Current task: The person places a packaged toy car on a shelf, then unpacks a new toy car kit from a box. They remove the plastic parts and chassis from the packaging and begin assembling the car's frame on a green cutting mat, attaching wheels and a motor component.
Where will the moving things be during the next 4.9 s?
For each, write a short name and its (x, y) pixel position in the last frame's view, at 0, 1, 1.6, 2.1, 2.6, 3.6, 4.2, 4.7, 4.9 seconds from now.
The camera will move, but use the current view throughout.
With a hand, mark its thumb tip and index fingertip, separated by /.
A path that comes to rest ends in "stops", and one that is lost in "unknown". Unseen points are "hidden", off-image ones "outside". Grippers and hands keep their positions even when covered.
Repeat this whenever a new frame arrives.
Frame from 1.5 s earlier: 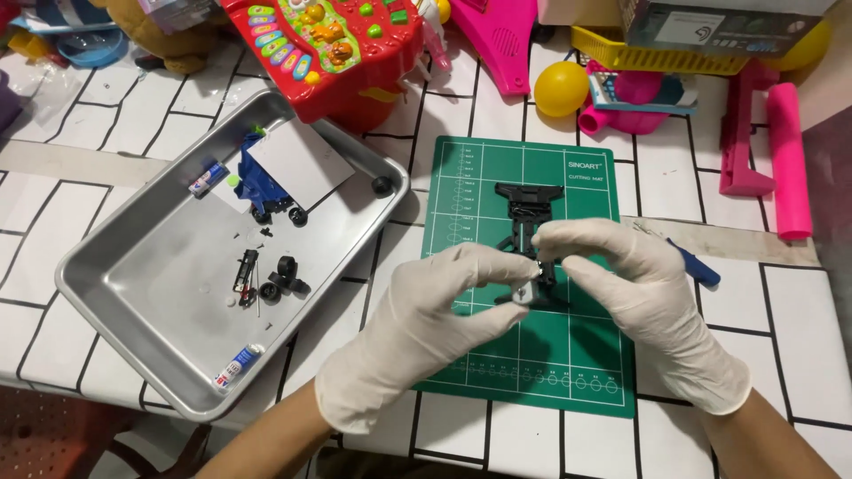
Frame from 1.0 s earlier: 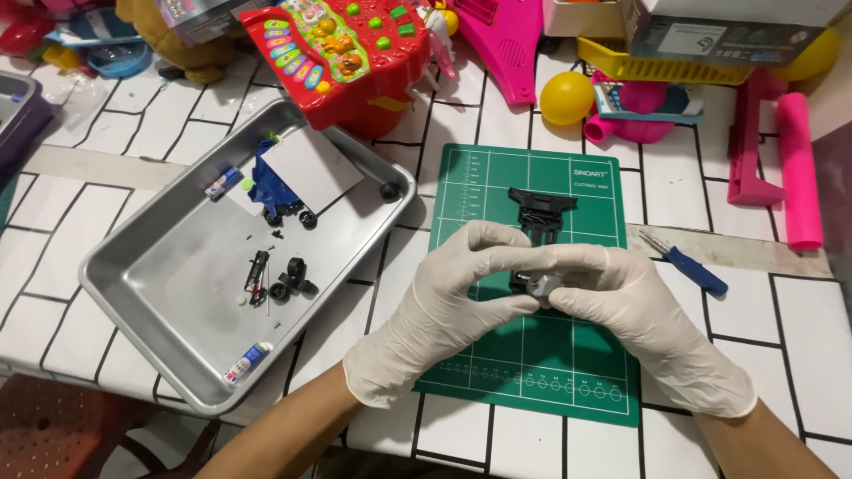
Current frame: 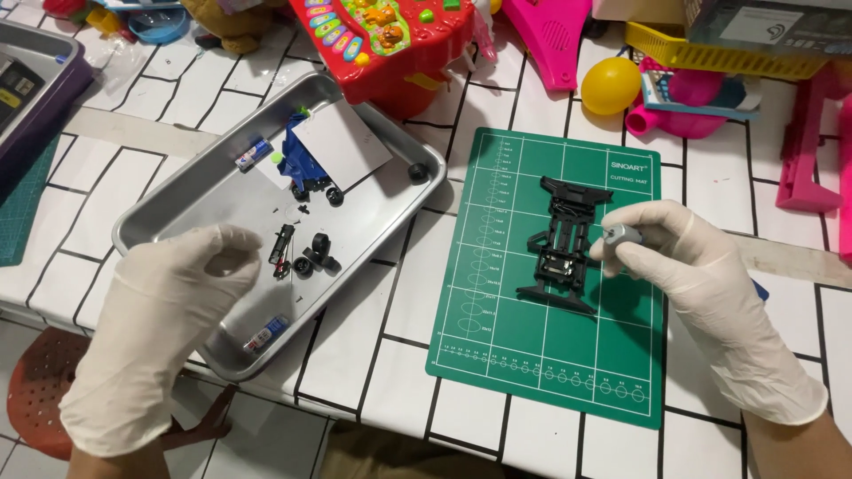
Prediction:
small silver motor with blue end cap: (622, 237) (609, 249) (601, 255) (596, 264) (593, 271) (590, 280) (590, 278) (609, 266) (586, 287)
tiny white pinion gear: (343, 262) (585, 238) (584, 242) (578, 250) hidden hidden hidden (600, 251) (575, 271)
left hand: (261, 264)/(271, 251) (584, 242)/(588, 219) (587, 247)/(586, 227) (584, 255)/(589, 239) (574, 270)/(579, 252) (564, 284)/(563, 270) (561, 280)/(561, 263) (581, 267)/(583, 212) (565, 293)/(598, 226)
right hand: (620, 247)/(608, 226) (601, 252)/(596, 223) (594, 259)/(589, 232) (589, 267)/(582, 246) (586, 265)/(579, 246) (580, 288)/(576, 261) (578, 284)/(575, 258) (597, 267)/(592, 245) (580, 290)/(573, 261)

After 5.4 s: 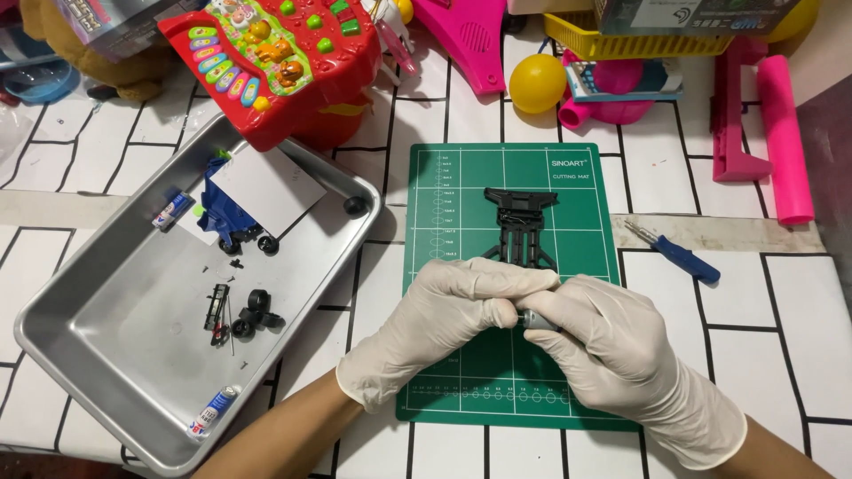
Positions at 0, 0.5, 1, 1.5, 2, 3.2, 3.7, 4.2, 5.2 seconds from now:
small silver motor with blue end cap: (537, 319) (536, 322) (546, 292) (536, 295) (523, 269) (517, 277) (522, 279) stops
tiny white pinion gear: hidden hidden hidden (532, 312) (534, 288) hidden hidden hidden hidden
left hand: (518, 322)/(541, 277) (519, 323)/(546, 281) (534, 283)/(555, 243) (526, 287)/(548, 240) (525, 273)/(527, 229) (502, 287)/(520, 259) (512, 285)/(528, 269) (509, 289)/(524, 264) (511, 281)/(524, 265)
right hand: (529, 329)/(525, 302) (526, 324)/(524, 301) (543, 284)/(536, 263) (535, 290)/(530, 270) (524, 292)/(531, 262) (525, 280)/(518, 275) (529, 278)/(523, 279) stops

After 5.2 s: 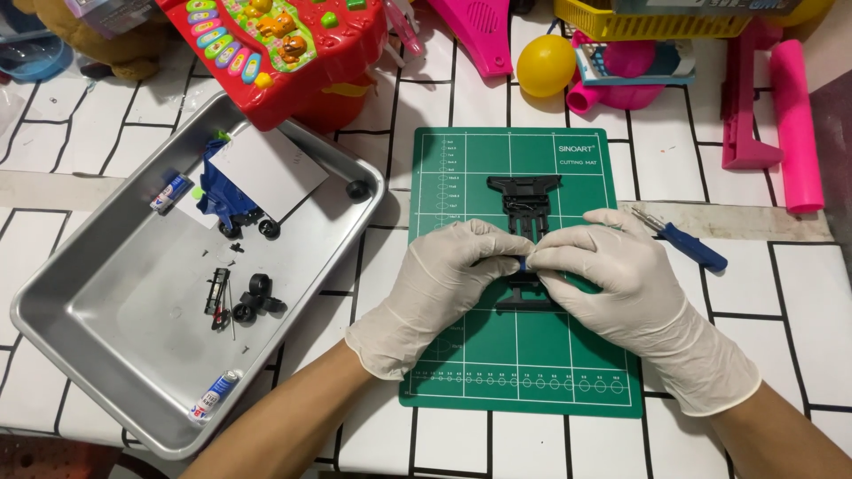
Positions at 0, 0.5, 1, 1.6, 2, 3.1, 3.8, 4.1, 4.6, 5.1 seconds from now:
left hand: (516, 266)/(530, 249) (521, 271)/(533, 252) (522, 266)/(529, 251) (519, 267)/(520, 226) (530, 263)/(525, 225) (518, 243)/(507, 206) (540, 266)/(489, 165) (550, 272)/(529, 235) (551, 274)/(534, 248) (541, 268)/(529, 221)
right hand: (541, 262)/(534, 262) (553, 255)/(536, 254) (537, 261)/(533, 253) (525, 264)/(528, 260) (530, 263)/(537, 259) (547, 254)/(545, 243) (567, 243)/(569, 199) (561, 251)/(567, 204) (555, 258)/(560, 212) (561, 246)/(560, 216)

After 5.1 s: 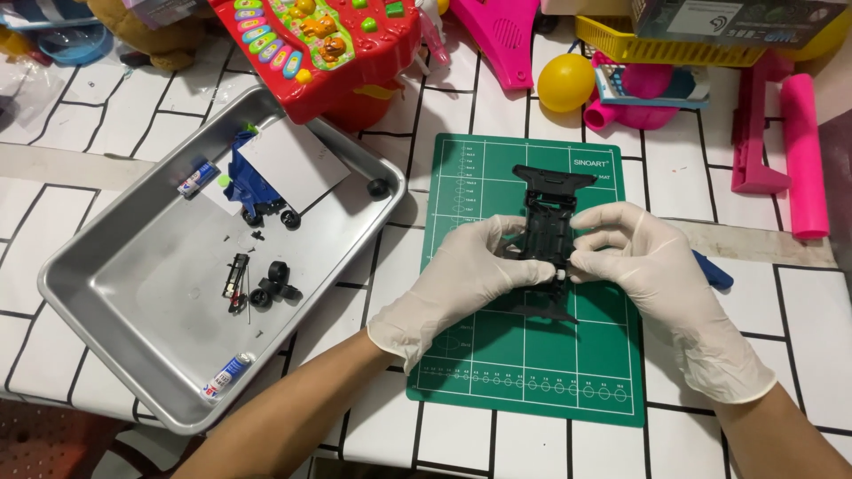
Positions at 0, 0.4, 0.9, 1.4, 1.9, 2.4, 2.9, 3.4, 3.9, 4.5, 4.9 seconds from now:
black toy car chassis: (549, 242) (553, 239) (538, 252) (541, 258) stops
tiny black plastic piece: (257, 236) (257, 236) (257, 236) hidden hidden hidden (591, 231) (587, 232) (586, 232) (585, 236) (585, 239)
left hand: (555, 273)/(544, 229) (523, 253)/(529, 227) (517, 256)/(518, 243) (323, 239)/(316, 202) (244, 244)/(267, 231) (280, 219)/(296, 210) (574, 239)/(585, 207) (578, 242)/(584, 217) (580, 241)/(584, 216) (580, 246)/(588, 217) (581, 247)/(586, 208)
right hand: (573, 255)/(574, 226) (580, 252)/(580, 229) (573, 259)/(567, 244) (579, 250)/(570, 237) (580, 248)/(571, 236) (582, 246)/(574, 232) (585, 235)/(587, 208) (583, 240)/(588, 219) (581, 240)/(587, 223) (581, 247)/(589, 224) (581, 244)/(580, 228)

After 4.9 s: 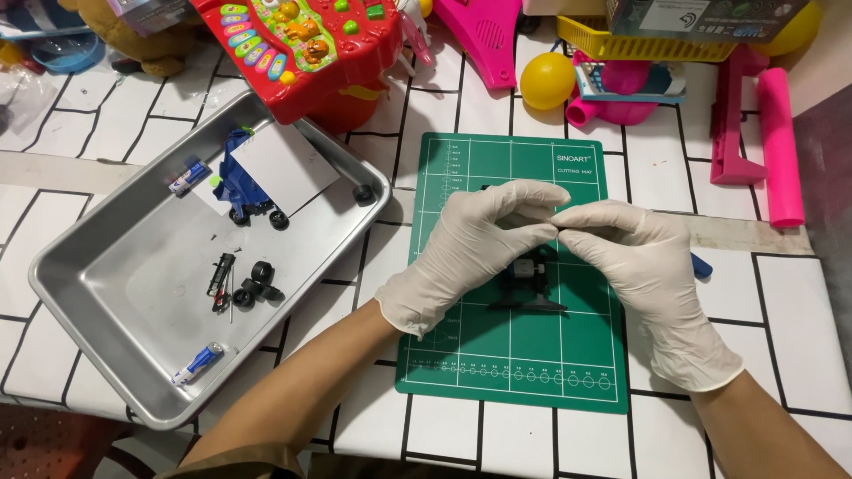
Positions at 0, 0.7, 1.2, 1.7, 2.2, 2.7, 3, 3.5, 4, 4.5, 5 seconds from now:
tiny black plastic piece: (559, 228) (560, 229) (517, 199) (514, 202) (511, 209) (512, 211) (512, 207) (514, 209) hidden hidden hidden
left hand: (558, 237)/(562, 198) (530, 208)/(539, 168) (508, 198)/(507, 174) (508, 208)/(511, 180) (513, 212)/(515, 175) (518, 211)/(520, 172) (519, 210)/(522, 168) (514, 212)/(517, 173) (513, 217)/(516, 181) (514, 217)/(517, 180) (514, 210)/(519, 176)
right hand: (559, 234)/(557, 219) (568, 225)/(569, 209) (526, 197)/(518, 182) (530, 202)/(522, 189) (524, 205)/(518, 200) (526, 207)/(517, 197) (519, 208)/(520, 199) (527, 208)/(523, 195) (523, 228)/(519, 200) stops

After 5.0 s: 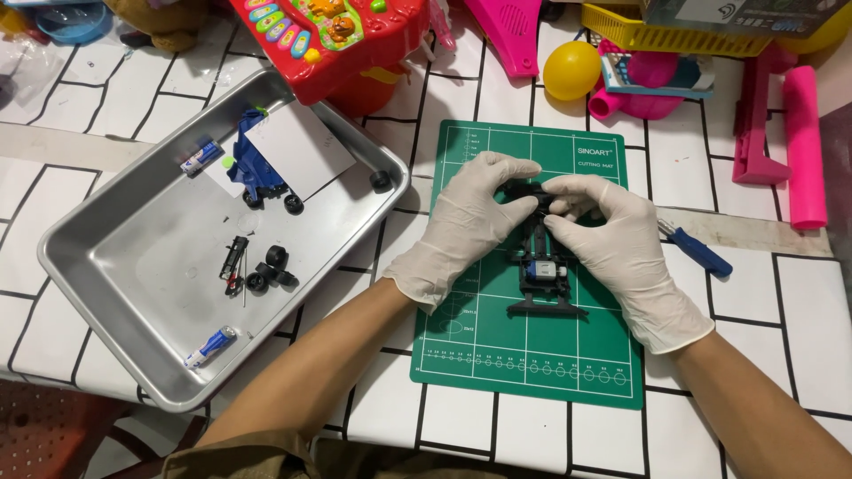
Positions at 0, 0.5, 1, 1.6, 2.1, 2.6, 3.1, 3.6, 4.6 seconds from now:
oblong black plastic cover with metal strip: (233, 257) (233, 257) (233, 257) (296, 225) (569, 188) (566, 185) (559, 192) (546, 199) (565, 193)
left hand: (533, 202)/(540, 168) (520, 194)/(515, 183) (237, 232)/(245, 216) (296, 214)/(320, 194) (562, 180)/(566, 149) (550, 182)/(558, 164) (544, 182)/(554, 165) (533, 196)/(545, 175) (550, 189)/(557, 173)
right hand: (543, 219)/(544, 187) (589, 185)/(583, 166) (593, 185)/(587, 166) (599, 184)/(590, 164) (591, 187)/(585, 167) (582, 186)/(577, 176) (572, 188)/(570, 177) (556, 211)/(550, 185) (579, 192)/(582, 174)

